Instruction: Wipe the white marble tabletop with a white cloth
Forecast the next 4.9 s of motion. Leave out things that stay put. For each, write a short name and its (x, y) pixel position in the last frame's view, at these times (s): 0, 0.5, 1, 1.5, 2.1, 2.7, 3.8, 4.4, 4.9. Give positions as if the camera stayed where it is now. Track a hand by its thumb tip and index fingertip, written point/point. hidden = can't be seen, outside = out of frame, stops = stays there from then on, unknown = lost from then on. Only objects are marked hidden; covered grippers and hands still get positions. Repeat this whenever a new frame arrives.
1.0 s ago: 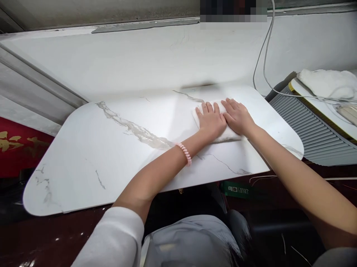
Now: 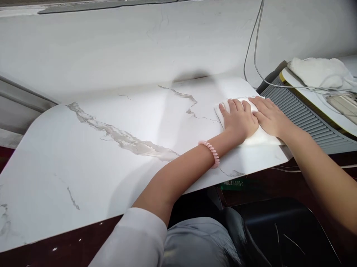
folded white cloth: (251, 122) (240, 95) (238, 94) (238, 127) (229, 158) (210, 109) (199, 97) (197, 143) (187, 151)
left hand: (251, 114)/(244, 103) (240, 87)/(238, 81) (239, 86)/(237, 79) (241, 118)/(234, 106) (229, 150)/(223, 132) (206, 101)/(205, 92) (196, 89)/(196, 81) (196, 135)/(195, 120) (183, 142)/(182, 126)
right hand: (253, 112)/(247, 100) (244, 85)/(239, 77) (243, 84)/(240, 76) (243, 118)/(239, 104) (231, 146)/(229, 130) (212, 99)/(209, 90) (201, 87)/(195, 80) (199, 132)/(197, 117) (188, 139)/(185, 124)

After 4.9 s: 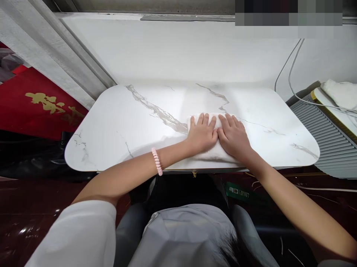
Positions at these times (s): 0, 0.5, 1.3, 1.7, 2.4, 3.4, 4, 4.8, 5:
folded white cloth: (215, 139) (203, 100) (200, 106) (192, 150) (170, 109) (162, 111) (144, 153) (135, 99) (130, 95)
left hand: (216, 129)/(215, 117) (202, 92)/(202, 87) (197, 99)/(197, 92) (190, 141)/(190, 128) (166, 101)/(168, 95) (158, 102)/(159, 95) (139, 144)/(141, 132) (130, 88)/(134, 85) (127, 83)/(128, 81)
right hand: (219, 128)/(217, 116) (205, 92)/(203, 86) (202, 99)/(201, 91) (195, 141)/(195, 126) (171, 100)/(172, 94) (164, 105)/(161, 95) (143, 146)/(140, 131) (132, 88)/(135, 87) (127, 85)/(130, 84)

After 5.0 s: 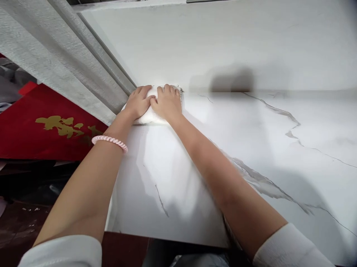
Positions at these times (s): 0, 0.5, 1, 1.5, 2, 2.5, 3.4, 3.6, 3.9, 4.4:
folded white cloth: (156, 106) (147, 112) (137, 178) (170, 164) (195, 111) (201, 114) (262, 193) (265, 159) (263, 122) (269, 114)
left hand: (154, 92)/(154, 88) (142, 104)/(142, 94) (129, 172)/(129, 151) (168, 152)/(163, 135) (193, 100)/(190, 92) (199, 106)/(197, 95) (263, 187)/(255, 160) (261, 151)/(254, 133) (264, 114)/(258, 103) (271, 107)/(265, 97)
right hand: (155, 96)/(157, 93) (144, 107)/(148, 97) (130, 176)/(135, 151) (172, 158)/(170, 138) (198, 104)/(194, 94) (205, 109)/(201, 98) (272, 188)/(260, 157) (269, 149)/(260, 130) (269, 112)/(262, 100) (276, 107)/(270, 95)

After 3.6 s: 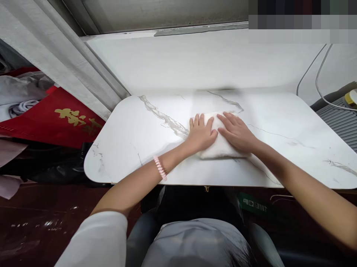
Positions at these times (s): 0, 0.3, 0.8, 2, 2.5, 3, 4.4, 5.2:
folded white cloth: (219, 136) (221, 111) (226, 106) (281, 151) (281, 112) (285, 106) (272, 136) (238, 103)
left hand: (213, 129)/(212, 119) (218, 104)/(217, 98) (224, 100)/(222, 93) (283, 138)/(275, 125) (280, 104)/(278, 97) (285, 98)/(283, 92) (271, 127)/(270, 117) (237, 95)/(236, 90)
right hand: (219, 127)/(216, 116) (223, 103)/(220, 96) (228, 100)/(226, 92) (285, 137)/(280, 125) (284, 104)/(282, 96) (290, 98)/(288, 90) (274, 129)/(276, 117) (240, 96)/(239, 88)

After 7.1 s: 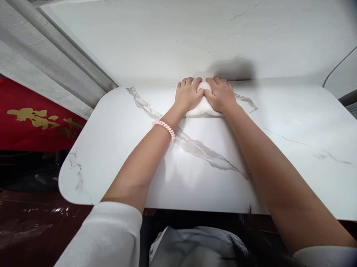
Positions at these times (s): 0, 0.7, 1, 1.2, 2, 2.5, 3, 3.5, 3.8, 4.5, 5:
folded white cloth: (203, 99) (195, 130) (183, 181) (174, 184) (150, 106) (146, 100) (119, 148) (96, 170) (109, 136) (136, 102) (146, 140)
left hand: (200, 90)/(202, 81) (191, 122)/(191, 109) (177, 173)/(177, 150) (167, 177)/(169, 155) (145, 98)/(148, 89) (138, 93)/(141, 85) (112, 141)/(116, 126) (84, 161)/(93, 143) (101, 129)/(105, 117) (129, 93)/(132, 85) (139, 132)/(138, 118)
right hand: (204, 89)/(203, 79) (196, 124)/(196, 107) (183, 177)/(184, 150) (174, 181)/(175, 154) (147, 99)/(151, 89) (143, 94)/(145, 85) (115, 144)/(118, 125) (84, 167)/(93, 143) (102, 131)/(106, 117) (132, 93)/(134, 85) (144, 133)/(143, 117)

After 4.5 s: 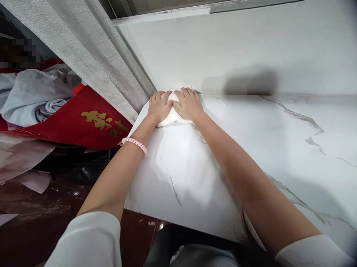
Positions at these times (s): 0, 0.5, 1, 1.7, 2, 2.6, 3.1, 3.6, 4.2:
folded white cloth: (175, 109) (187, 149) (200, 185) (213, 110) (218, 112) (253, 194) (268, 185) (277, 117) (291, 125)
left hand: (170, 100)/(173, 93) (183, 141)/(181, 126) (196, 174)/(193, 153) (210, 102)/(209, 92) (215, 103)/(214, 93) (250, 182)/(243, 158) (268, 172)/(261, 151) (280, 107)/(277, 97) (291, 121)/(284, 106)
right hand: (175, 101)/(176, 93) (190, 143)/(187, 127) (203, 179)/(199, 155) (217, 104)/(214, 94) (223, 105)/(220, 95) (258, 190)/(250, 161) (274, 178)/(266, 153) (284, 109)/(277, 99) (297, 122)/(289, 108)

